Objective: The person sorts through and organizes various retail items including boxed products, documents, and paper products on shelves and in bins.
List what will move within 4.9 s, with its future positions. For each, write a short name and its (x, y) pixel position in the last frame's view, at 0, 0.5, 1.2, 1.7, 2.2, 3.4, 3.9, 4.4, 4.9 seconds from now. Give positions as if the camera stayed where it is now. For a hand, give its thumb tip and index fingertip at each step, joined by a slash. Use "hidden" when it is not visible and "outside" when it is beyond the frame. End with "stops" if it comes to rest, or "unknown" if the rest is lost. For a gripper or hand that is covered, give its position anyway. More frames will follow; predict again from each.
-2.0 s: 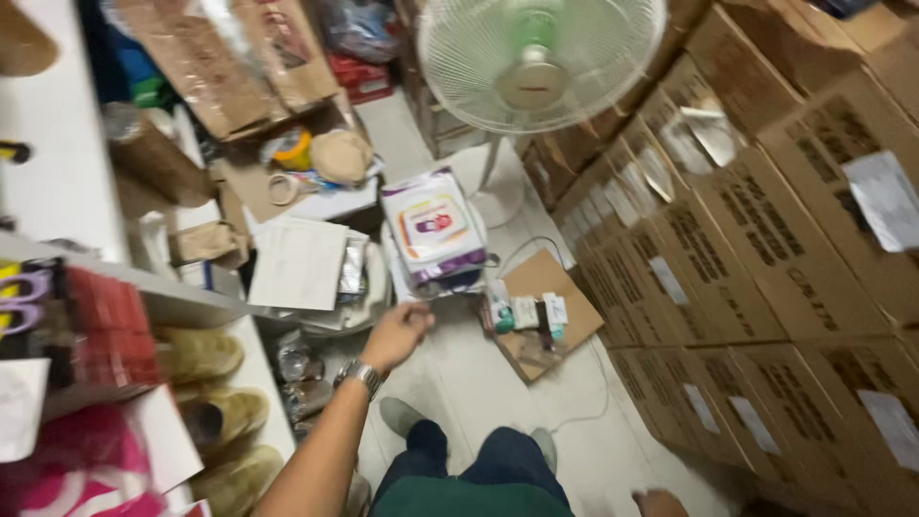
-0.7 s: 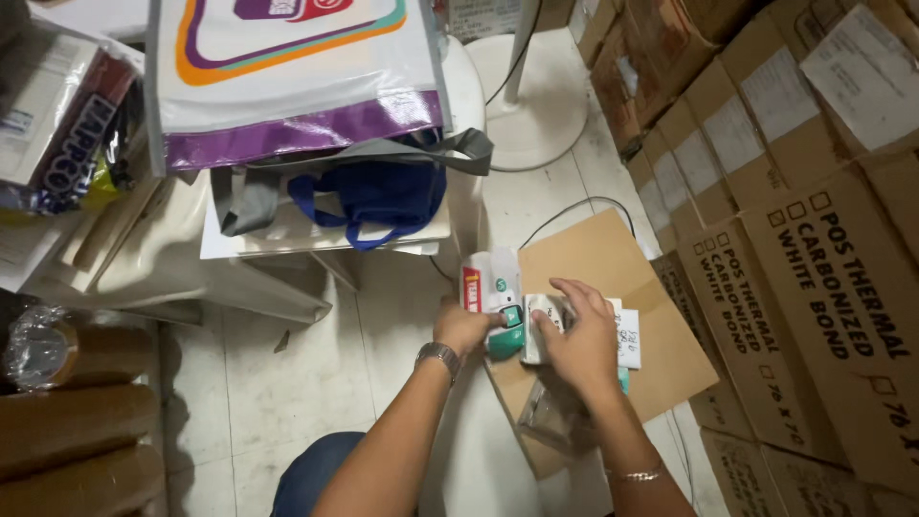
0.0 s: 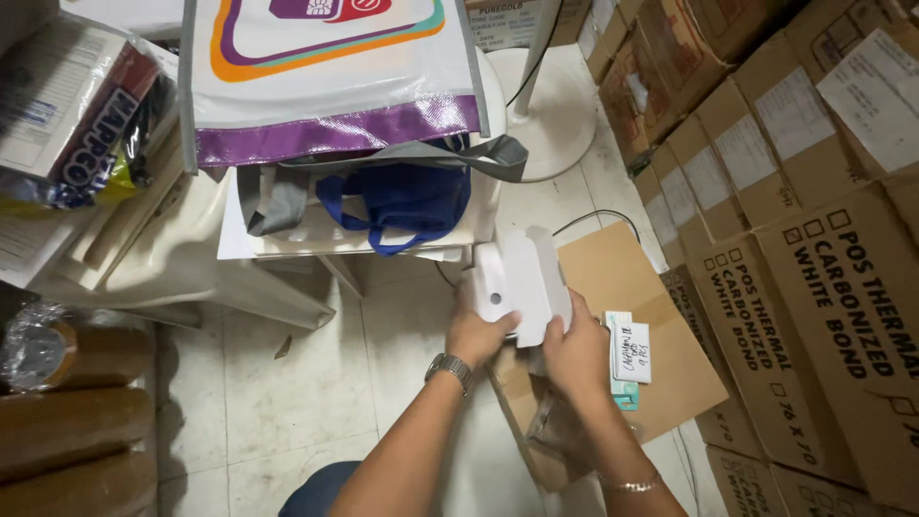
white and teal product box with red warranty sticker: (517, 287) (559, 281) (583, 276) (606, 274) (600, 253) (624, 293) (623, 304) (611, 295) (618, 290)
left hand: (518, 320)/(474, 290) (549, 284)/(504, 257) (526, 300)/(507, 266) (543, 302)/(531, 262) (582, 285)/(514, 247) (555, 312)/(552, 288) (565, 328)/(575, 281) (537, 304)/(543, 261) (529, 293)/(560, 300)
right hand: (561, 329)/(566, 297) (607, 324)/(616, 293) (647, 323)/(666, 290) (664, 314)/(689, 286) (610, 293)/(609, 297) (631, 315)/(627, 284) (636, 311)/(625, 324) (616, 313)/(621, 318) (624, 323)/(619, 325)

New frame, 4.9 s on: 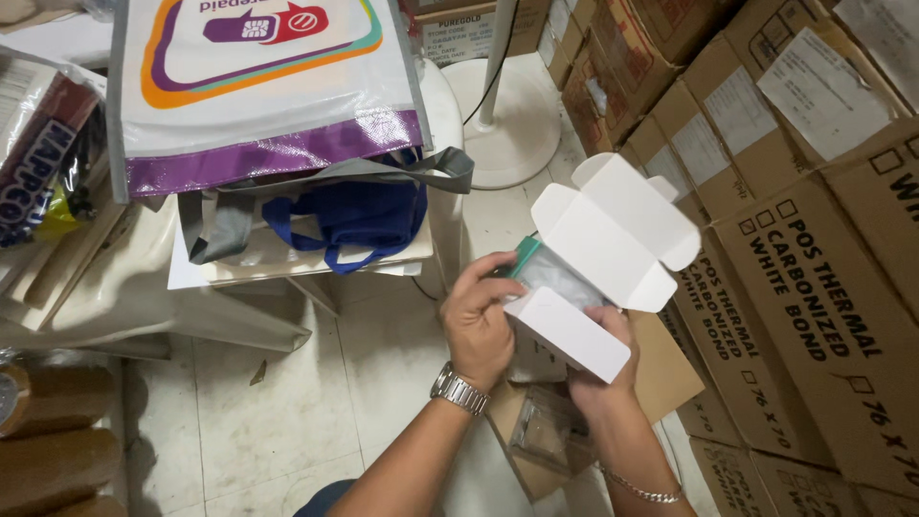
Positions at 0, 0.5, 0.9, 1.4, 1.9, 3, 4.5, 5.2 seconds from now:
white and teal product box with red warranty sticker: (582, 287) (571, 277) (570, 274) (570, 274) (554, 295) (548, 291) (548, 280) (529, 274)
left hand: (492, 296)/(523, 301) (473, 296)/(502, 292) (516, 283)/(503, 275) (533, 286)/(497, 251) (488, 290)/(503, 258) (467, 269)/(497, 270) (486, 272)/(499, 256) (544, 300)/(461, 248)
right hand: (593, 321)/(589, 323) (599, 317)/(592, 279) (604, 315)/(582, 298) (602, 302)/(587, 293) (622, 304)/(594, 280) (627, 301)/(585, 276) (598, 311)/(608, 267) (567, 293)/(558, 319)

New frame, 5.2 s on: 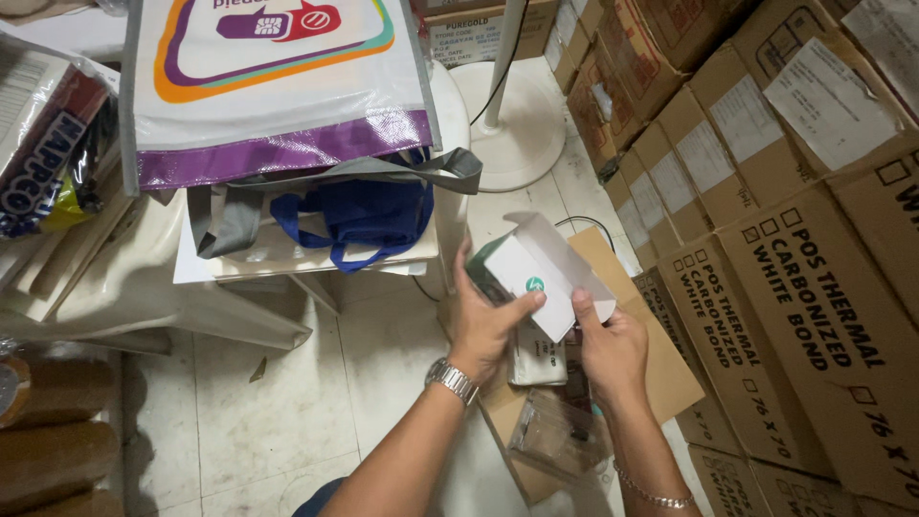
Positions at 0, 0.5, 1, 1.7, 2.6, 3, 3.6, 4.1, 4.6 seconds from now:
white and teal product box with red warranty sticker: (536, 276) (526, 271) (531, 280) (534, 277) (533, 284) (532, 289) (537, 300) (531, 310) (523, 319)
left hand: (551, 302)/(467, 249) (540, 300)/(462, 242) (544, 301)/(488, 230) (547, 299)/(504, 233) (538, 308)/(505, 238) (533, 303)/(508, 241) (527, 291)/(506, 258) (524, 277)/(498, 262) (536, 293)/(502, 277)
right hand: (573, 295)/(563, 321) (587, 303)/(580, 310) (577, 302)/(581, 295) (591, 302)/(594, 281) (593, 303)/(596, 284) (591, 307)/(589, 293) (593, 304)/(587, 297) (556, 317)/(564, 290) (548, 320)/(546, 302)

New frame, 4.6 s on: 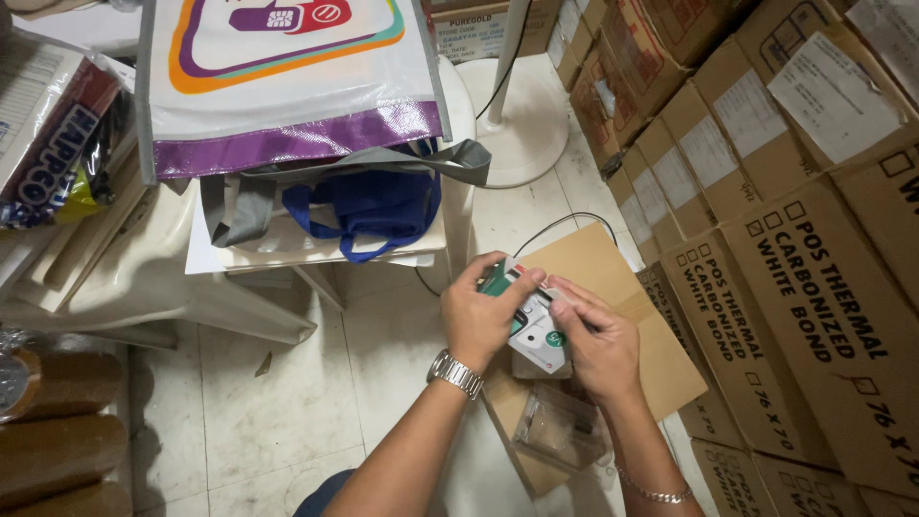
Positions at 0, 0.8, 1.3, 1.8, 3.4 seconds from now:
white and teal product box with red warranty sticker: (528, 313) (522, 315) (526, 277) (505, 288) (519, 291)
slim white box with teal flap: hidden hidden hidden (604, 381) (599, 353)
left hand: (542, 286)/(507, 271) (534, 283)/(500, 273) (542, 264)/(484, 262) (473, 270)/(505, 261) (505, 271)/(512, 274)
right hand: (554, 313)/(551, 296) (540, 317)/(545, 297) (526, 321)/(531, 303) (608, 318)/(629, 302) (593, 370)/(614, 358)

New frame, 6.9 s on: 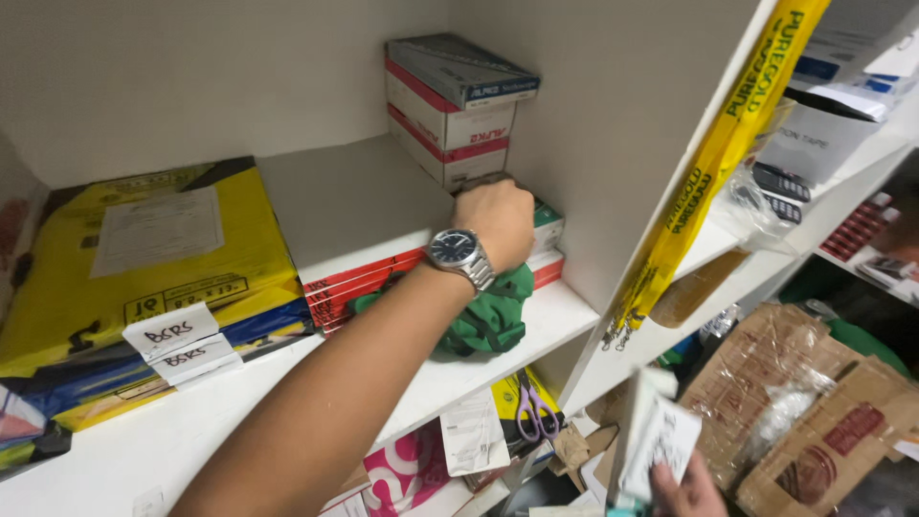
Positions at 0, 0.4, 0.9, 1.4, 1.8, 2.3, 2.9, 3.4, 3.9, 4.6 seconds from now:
white and teal product box with red warranty sticker: (537, 220) (504, 228) stops
slim white box with teal flap: (635, 438) (605, 321) (524, 223) (566, 212) (559, 224) (532, 205) stops
small white box with handwritten label: (665, 448) (653, 321) (644, 298) (652, 323) (641, 324) (645, 327) (548, 316) (530, 321) (544, 324) (539, 295)
crumpled green cloth: (481, 313) (481, 313) (481, 313) (481, 313) (481, 313) (426, 312) (299, 361) (309, 363) stops
left hand: (518, 236)/(516, 236) (613, 318)/(590, 314) (513, 193)/(512, 205) (550, 193)/(551, 204) (552, 245)/(541, 217) (500, 369)/(518, 318) (430, 432)/(453, 377) (487, 413)/(494, 366) (513, 370)/(512, 346) (534, 326)/(528, 310)
right hand: (662, 475)/(664, 449) (652, 344)/(639, 332) (648, 308)/(651, 291) (658, 332)/(662, 312) (639, 341)/(646, 314) (654, 356)/(670, 315) (567, 309)/(548, 296) (557, 308)/(556, 298) (526, 360)/(560, 312) (547, 304)/(562, 260)

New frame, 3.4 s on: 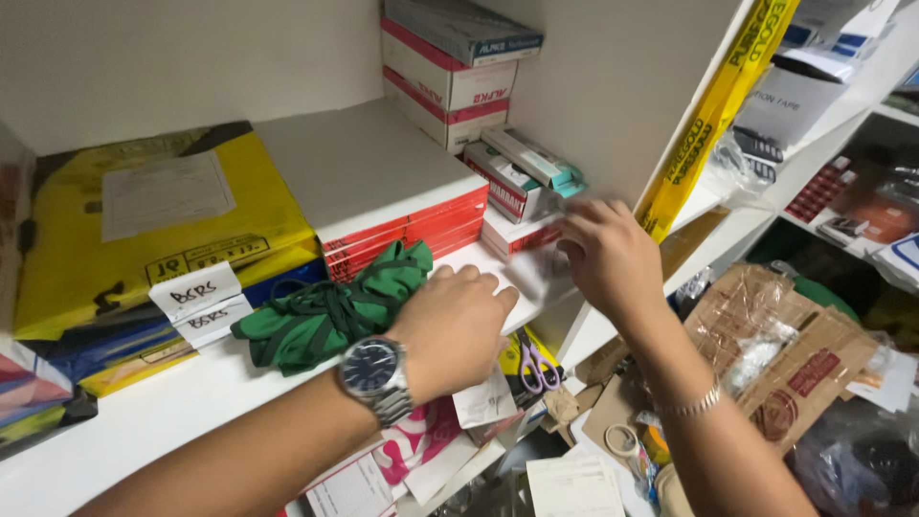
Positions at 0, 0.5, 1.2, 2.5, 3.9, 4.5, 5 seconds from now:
small white box with handwritten label: (537, 270) (551, 271) (550, 241) (566, 269) hidden hidden hidden
left hand: (506, 351)/(509, 310) (524, 315)/(520, 295) (546, 270)/(539, 257) (520, 286)/(526, 281) outside outside outside
right hand: (562, 256)/(561, 247) (536, 304)/(564, 261) (557, 249)/(571, 207) (602, 314)/(601, 279) outside outside outside

